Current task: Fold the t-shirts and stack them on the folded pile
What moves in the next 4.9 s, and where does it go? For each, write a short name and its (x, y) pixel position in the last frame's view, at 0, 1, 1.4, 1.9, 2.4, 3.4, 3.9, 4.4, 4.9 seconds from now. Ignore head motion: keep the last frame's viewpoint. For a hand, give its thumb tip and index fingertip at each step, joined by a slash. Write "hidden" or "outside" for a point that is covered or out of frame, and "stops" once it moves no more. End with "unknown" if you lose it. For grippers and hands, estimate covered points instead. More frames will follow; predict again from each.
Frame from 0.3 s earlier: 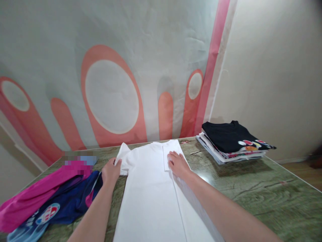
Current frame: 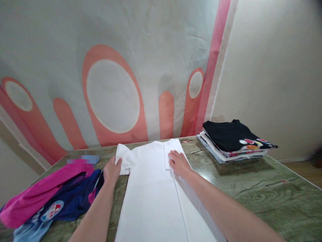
white t-shirt: (158, 193) (155, 193) (157, 193) (159, 192) (173, 197) (173, 206) (178, 207) (172, 198) (169, 191)
left hand: (120, 158)/(118, 159) (117, 158)/(116, 155) (120, 159)/(121, 155) (126, 148)/(129, 146) (167, 146)/(166, 144) unknown
right hand: (171, 160)/(168, 156) (168, 159)/(165, 154) (168, 163)/(165, 157) (168, 163)/(165, 157) (169, 163)/(165, 158) (173, 155)/(170, 152) (174, 155)/(169, 150) (174, 157)/(169, 153) (175, 155)/(172, 147)

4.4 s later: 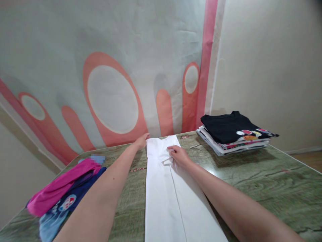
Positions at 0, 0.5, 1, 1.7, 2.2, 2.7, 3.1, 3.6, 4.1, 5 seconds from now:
white t-shirt: (171, 190) (169, 185) (167, 184) (166, 182) (167, 185) (167, 181) (165, 183) (168, 186) (169, 186) (171, 193)
left hand: (148, 143)/(151, 136) (148, 143)/(148, 143) (143, 144)/(141, 142) (153, 149)/(153, 149) (161, 184)/(156, 183) (160, 184)/(156, 187) (153, 182)/(149, 188) (160, 181)/(155, 189) (159, 174)/(161, 176) (168, 185)/(164, 169)
right hand: (172, 152)/(167, 149) (173, 150)/(170, 143) (172, 153)/(167, 147) (173, 152)/(168, 149) (167, 138)/(166, 140) (167, 145)/(163, 137) (167, 145)/(162, 135) (171, 145)/(165, 137) (169, 144)/(167, 140) (170, 145)/(168, 144)

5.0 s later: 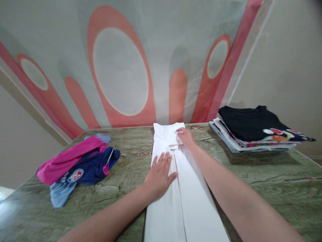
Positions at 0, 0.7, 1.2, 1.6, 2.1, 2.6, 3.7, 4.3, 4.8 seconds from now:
white t-shirt: (177, 182) (175, 180) (173, 176) (172, 169) (170, 168) (172, 171) stops
right hand: (179, 134)/(176, 132) (178, 133)/(176, 131) (177, 132)/(175, 132) (178, 133)/(175, 130) (179, 134)/(175, 130) (179, 135)/(174, 132) (173, 136)/(167, 132) (156, 156)/(153, 158) (180, 130)/(183, 127)

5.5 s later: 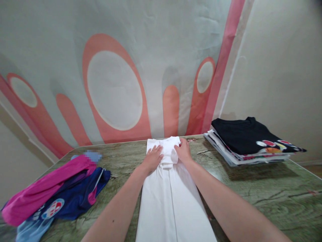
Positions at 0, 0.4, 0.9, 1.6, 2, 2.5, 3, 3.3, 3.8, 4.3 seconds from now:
left hand: (162, 156)/(164, 148) (164, 156)/(165, 148) (168, 156)/(166, 146) (155, 148)/(151, 138) (158, 151)/(160, 145) unknown
right hand: (176, 145)/(179, 138) (174, 146)/(176, 139) (173, 149)/(177, 138) (156, 166)/(155, 161) (156, 164)/(157, 156) (158, 161)/(158, 160) (160, 161)/(159, 160) (158, 162)/(159, 160) (162, 159)/(159, 156) (161, 164)/(158, 160)

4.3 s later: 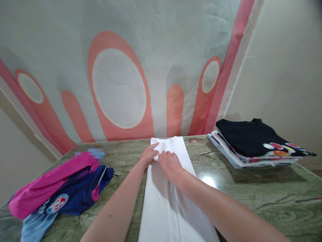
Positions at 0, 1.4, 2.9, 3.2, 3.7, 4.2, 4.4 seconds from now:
white t-shirt: (171, 191) (171, 192) (173, 198) (173, 199) (173, 199) (172, 195) (173, 196)
left hand: (159, 153)/(159, 144) (165, 152)/(167, 147) (169, 176)/(166, 159) (170, 177)/(169, 163) (169, 178)/(168, 162) (165, 173)/(164, 157) (165, 174)/(166, 160)
right hand: (164, 163)/(161, 159) (172, 153)/(167, 151) (170, 151)/(168, 145) (171, 158)/(168, 150) (177, 154)/(174, 147) (180, 153)/(175, 148) (176, 158)/(168, 154)

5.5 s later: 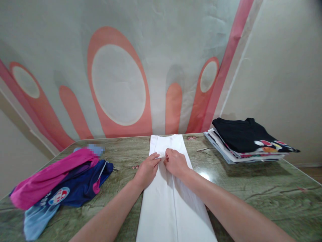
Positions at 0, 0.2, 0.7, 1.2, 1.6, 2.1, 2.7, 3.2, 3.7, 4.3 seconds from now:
white t-shirt: (170, 190) (170, 190) (171, 189) (171, 189) (171, 189) (171, 190) (171, 187) (167, 180) stops
left hand: (157, 164)/(163, 160) (157, 164)/(163, 160) (158, 165)/(164, 163) (160, 166)/(168, 162) (160, 164)/(167, 163) (158, 165)/(166, 160) (153, 153)/(158, 150) (164, 137)/(163, 138) (163, 137)/(162, 139) (165, 137)/(165, 139)
right hand: (168, 159)/(167, 157) (166, 159)/(166, 157) (169, 160)/(167, 158) (175, 154)/(173, 155) (177, 152)/(172, 152) (177, 153)/(173, 153) (168, 162)/(167, 159) (171, 159)/(169, 156) stops

